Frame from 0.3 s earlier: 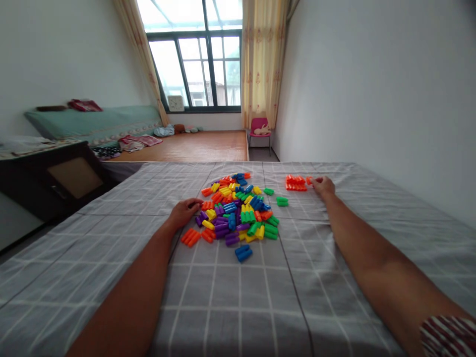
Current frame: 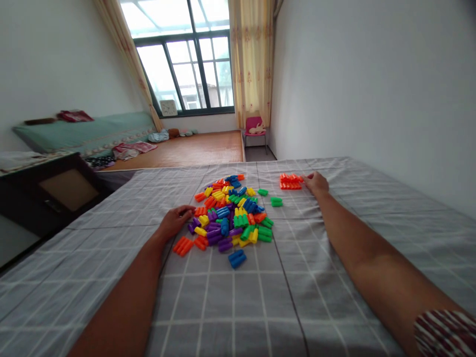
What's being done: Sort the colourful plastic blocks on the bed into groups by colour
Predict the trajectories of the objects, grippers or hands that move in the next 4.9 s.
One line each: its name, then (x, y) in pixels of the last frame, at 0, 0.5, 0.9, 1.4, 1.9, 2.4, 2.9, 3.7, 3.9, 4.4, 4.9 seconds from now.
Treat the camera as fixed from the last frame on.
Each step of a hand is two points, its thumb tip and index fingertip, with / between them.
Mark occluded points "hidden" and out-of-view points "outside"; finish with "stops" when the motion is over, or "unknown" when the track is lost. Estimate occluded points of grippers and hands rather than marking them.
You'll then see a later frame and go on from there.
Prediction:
pile of colourful plastic blocks: (228, 214) (228, 214) (228, 214) (228, 214) (223, 217) (221, 220) (213, 221) (215, 221) (214, 221) (216, 218) (220, 219)
right hand: (302, 176)/(309, 179) (319, 174)/(313, 179) (325, 183)/(321, 187) (258, 194)/(257, 191) (230, 200)/(228, 200) (256, 219)/(250, 199) (241, 219)/(231, 207) (223, 211)/(222, 208) (231, 209)/(228, 208) (226, 261)/(220, 239) (239, 234)/(236, 230)

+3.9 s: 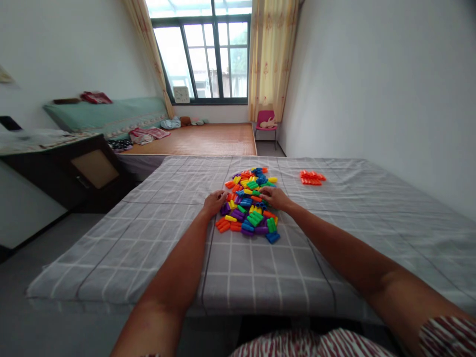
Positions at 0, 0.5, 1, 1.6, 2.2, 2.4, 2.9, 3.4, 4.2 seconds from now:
purple plastic block: hidden hidden hidden hidden hidden hidden (298, 188) (307, 192) (309, 190)
pile of colourful plastic blocks: (248, 203) (254, 201) (258, 201) (253, 205) (248, 206) stops
right hand: (260, 195)/(257, 194) (263, 234)/(257, 217) (275, 214)/(269, 212) (275, 208)/(271, 205) (260, 193)/(254, 191) (253, 195)/(250, 193) (297, 187)/(299, 188) (303, 196)/(301, 188) (307, 194)/(303, 189)

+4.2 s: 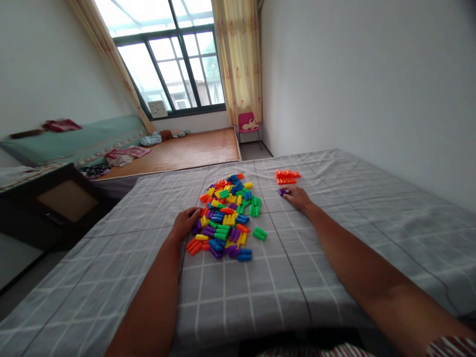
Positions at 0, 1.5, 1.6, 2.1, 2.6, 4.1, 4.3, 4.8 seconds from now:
right hand: (284, 196)/(280, 191) (241, 202)/(237, 201) (246, 201)/(242, 199) (248, 208)/(249, 209) (215, 219)/(205, 220) (291, 194)/(291, 187) stops

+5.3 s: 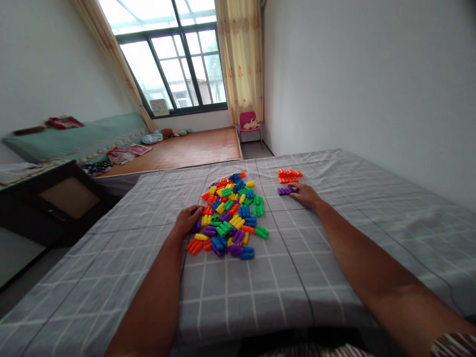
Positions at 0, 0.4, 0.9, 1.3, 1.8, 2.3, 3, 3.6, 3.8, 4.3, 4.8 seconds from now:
purple plastic block: hidden hidden hidden (222, 219) (296, 179) (290, 186) (290, 187) (289, 187) stops
right hand: (291, 194)/(287, 186) (285, 185)/(285, 179) (225, 221)/(221, 222) (226, 223)/(219, 220) (291, 184)/(293, 177) (288, 191)/(285, 181) (289, 193)/(286, 183) (288, 193)/(286, 182) (288, 191)/(286, 181) (250, 222)/(244, 218) (248, 221)/(238, 221)

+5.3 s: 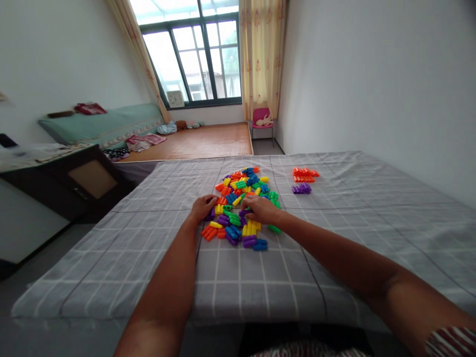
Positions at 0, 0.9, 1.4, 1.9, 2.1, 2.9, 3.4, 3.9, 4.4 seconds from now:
purple plastic block: (244, 212) (295, 183) stops
purple plastic block: hidden hidden hidden hidden hidden (222, 220) (283, 175) (317, 189) (313, 189)
right hand: (247, 216)/(243, 211) (295, 186)/(293, 182) (293, 188)/(288, 178) (293, 191)/(289, 182) (294, 191)/(291, 182) (225, 226)/(218, 222) (281, 179)/(279, 173) (314, 192)/(313, 189) (317, 194)/(311, 185)

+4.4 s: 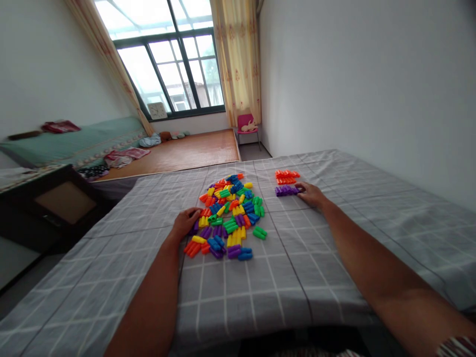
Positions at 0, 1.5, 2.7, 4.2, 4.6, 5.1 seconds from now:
purple plastic block: hidden (213, 232) (298, 187) (303, 191) stops
purple plastic block: hidden (194, 228) (194, 228) (194, 228) (193, 232) (258, 189)
right hand: (299, 195)/(293, 187) (218, 238)/(212, 230) (297, 196)/(291, 184) (231, 215)/(225, 212) (198, 233)/(192, 234) (260, 193)/(257, 185)

